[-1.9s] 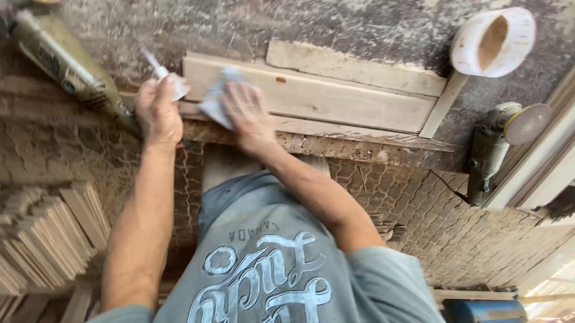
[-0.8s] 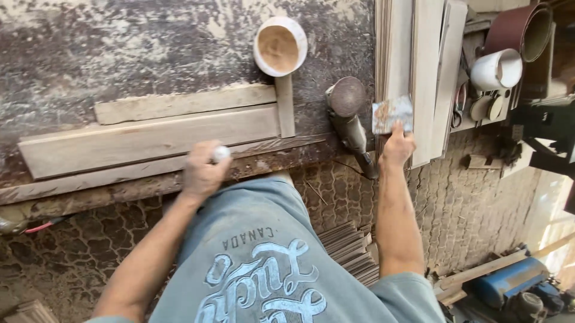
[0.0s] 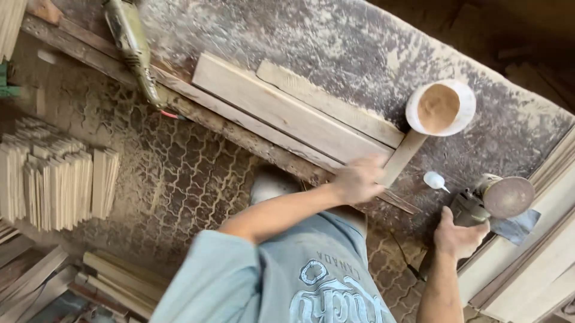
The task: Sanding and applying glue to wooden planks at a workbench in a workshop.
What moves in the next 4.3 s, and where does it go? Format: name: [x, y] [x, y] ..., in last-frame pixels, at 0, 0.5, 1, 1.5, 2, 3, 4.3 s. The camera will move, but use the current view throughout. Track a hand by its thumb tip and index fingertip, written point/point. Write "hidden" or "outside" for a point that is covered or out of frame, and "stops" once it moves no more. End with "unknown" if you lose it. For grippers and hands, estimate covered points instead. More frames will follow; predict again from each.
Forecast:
olive power sander with yellow-rimmed disc: [128, 38] [99, 28] [23, 24] [161, 102] [175, 99] [261, 128] [234, 116]
left hand: [382, 180]/[370, 184] [152, 87]/[148, 90] [82, 87]/[87, 42] [193, 185]/[193, 167] [186, 154]/[198, 176] [242, 166]/[232, 183] [214, 160]/[210, 184]
right hand: [447, 209]/[485, 221] [369, 209]/[382, 206] [188, 136]/[198, 122] [165, 116]/[186, 113] [175, 116]/[188, 108] [244, 144]/[254, 134] [215, 129]/[229, 120]

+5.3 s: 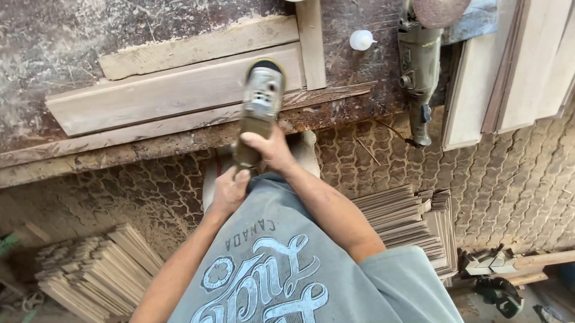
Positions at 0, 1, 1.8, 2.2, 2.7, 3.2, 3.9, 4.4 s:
small white glue bottle: [361, 40] [361, 40] [361, 40] [361, 40] [312, 98] [248, 124] [256, 115] [256, 113]
olive power sander with yellow-rimmed disc: [257, 121] outside [13, 124] [34, 164] stops
left hand: [251, 170]/[247, 181] [10, 266]/outside [38, 109]/[7, 109] [82, 128]/[44, 125] [306, 131]/[288, 113] [250, 122]/[236, 112] [261, 111]/[253, 121] [258, 112]/[251, 126]
right hand: [233, 140]/[242, 118] [11, 293]/[31, 235] [315, 189]/[324, 182] [359, 84]/[392, 63] [294, 103]/[302, 81] [280, 106]/[280, 87] [336, 75]/[342, 45] [335, 73]/[341, 44]

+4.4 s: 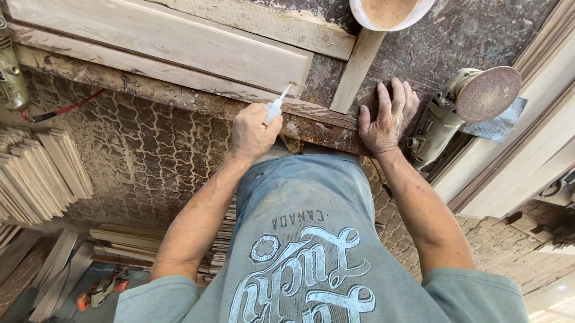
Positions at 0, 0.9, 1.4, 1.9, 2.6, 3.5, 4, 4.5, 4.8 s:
small white glue bottle: [273, 109] [284, 113] [282, 116] [274, 125] [386, 119] [414, 83] [409, 72] [456, 78] [456, 78]
blue sandpaper piece: [497, 122] [497, 122] [497, 122] [497, 122] [497, 122] [365, 88] [358, 94] [358, 94] [364, 83]
left hand: [280, 115]/[268, 125] [290, 120]/[279, 130] [291, 122]/[279, 134] [285, 133]/[279, 127] [391, 124]/[387, 119] [240, 30]/[217, 1] [238, 23]/outside [245, 19]/outside [245, 8]/outside
right hand: [360, 105]/[378, 84] [361, 106]/[379, 83] [360, 107]/[377, 85] [343, 113]/[356, 98] [482, 111]/[537, 106] [352, 100]/[364, 80] [391, 66]/[425, 65] [414, 97]/[443, 112] [331, 97]/[386, 69]

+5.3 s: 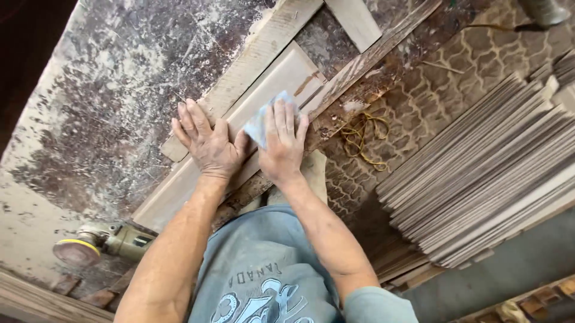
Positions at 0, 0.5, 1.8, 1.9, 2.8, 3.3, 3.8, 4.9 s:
blue sandpaper piece: [270, 119] [296, 67] [290, 34] [288, 32] [278, 95] [285, 79] [315, 98] [279, 131]
left hand: [250, 128]/[221, 127] [248, 126]/[220, 123] [250, 124]/[222, 124] [249, 125]/[220, 123] [241, 119]/[217, 123] [241, 120]/[213, 122] [254, 126]/[226, 123] [253, 118]/[231, 123]
right hand: [263, 132]/[266, 106] [277, 80]/[292, 48] [299, 76]/[304, 53] [262, 68]/[284, 22] [273, 96]/[278, 78] [282, 86]/[279, 71] [315, 109]/[313, 99] [288, 133]/[271, 120]

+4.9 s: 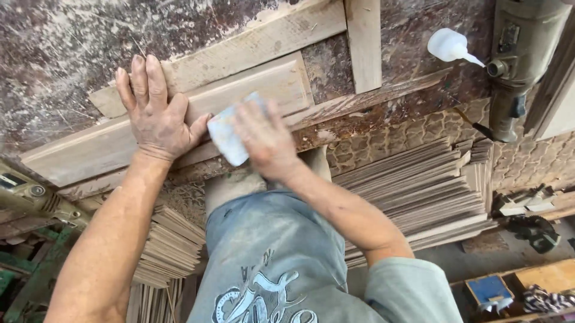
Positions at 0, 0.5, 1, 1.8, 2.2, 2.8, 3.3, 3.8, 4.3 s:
small white glue bottle: [448, 45] [448, 45] [448, 45] [448, 45] [428, 61] [312, 105] [285, 100] [266, 99] [260, 98]
blue sandpaper piece: [236, 130] [279, 119] [276, 111] [295, 188] [447, 122] [455, 78] [461, 71] [461, 68] [461, 65]
left hand: [212, 105]/[182, 99] [208, 107]/[184, 101] [210, 107]/[185, 102] [233, 112]/[187, 89] [453, 77]/[440, 61] [357, 128]/[351, 141] [342, 116]/[340, 133] [335, 112]/[328, 136] [328, 114]/[322, 136]
right hand: [244, 132]/[232, 116] [280, 122]/[274, 110] [275, 113]/[274, 95] [309, 193]/[286, 182] [435, 130]/[445, 107] [441, 91]/[448, 62] [448, 83]/[455, 54] [445, 82]/[458, 50] [447, 80]/[459, 46]

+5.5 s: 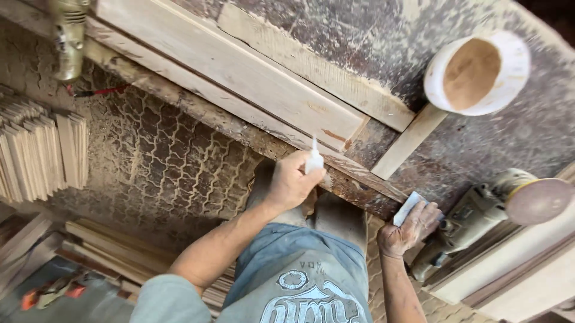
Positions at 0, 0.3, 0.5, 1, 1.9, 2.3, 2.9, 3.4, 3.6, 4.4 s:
small white glue bottle: [314, 161] [305, 212] [286, 191] [179, 85] [312, 165] [353, 180] [322, 193] stops
blue sandpaper piece: [412, 209] [384, 234] [359, 233] [341, 201] [381, 168] [376, 197] [369, 179] stops
olive power sander with yellow-rimmed disc: [69, 18] [69, 18] [69, 18] [69, 18] [69, 18] [69, 18] [69, 18] [69, 18] outside [142, 154]
pale bevelled wooden plank: [229, 68] [229, 68] [229, 68] [229, 68] [229, 68] [229, 68] [213, 40] [233, 72] stops
left hand: [323, 169]/[317, 172] [329, 208]/[324, 200] [308, 187]/[304, 179] [214, 91]/[209, 91] [331, 156]/[334, 148] [387, 162]/[388, 155] outside [76, 23]/outside outside [113, 166]/[137, 144]
right hand: [405, 217]/[420, 201] [394, 207]/[412, 189] [386, 202]/[405, 180] [393, 189]/[411, 166] [397, 143]/[419, 131] [407, 165]/[423, 165] [401, 183]/[422, 181] [248, 173]/[263, 163] [244, 175]/[259, 164] [53, 191]/[72, 154]

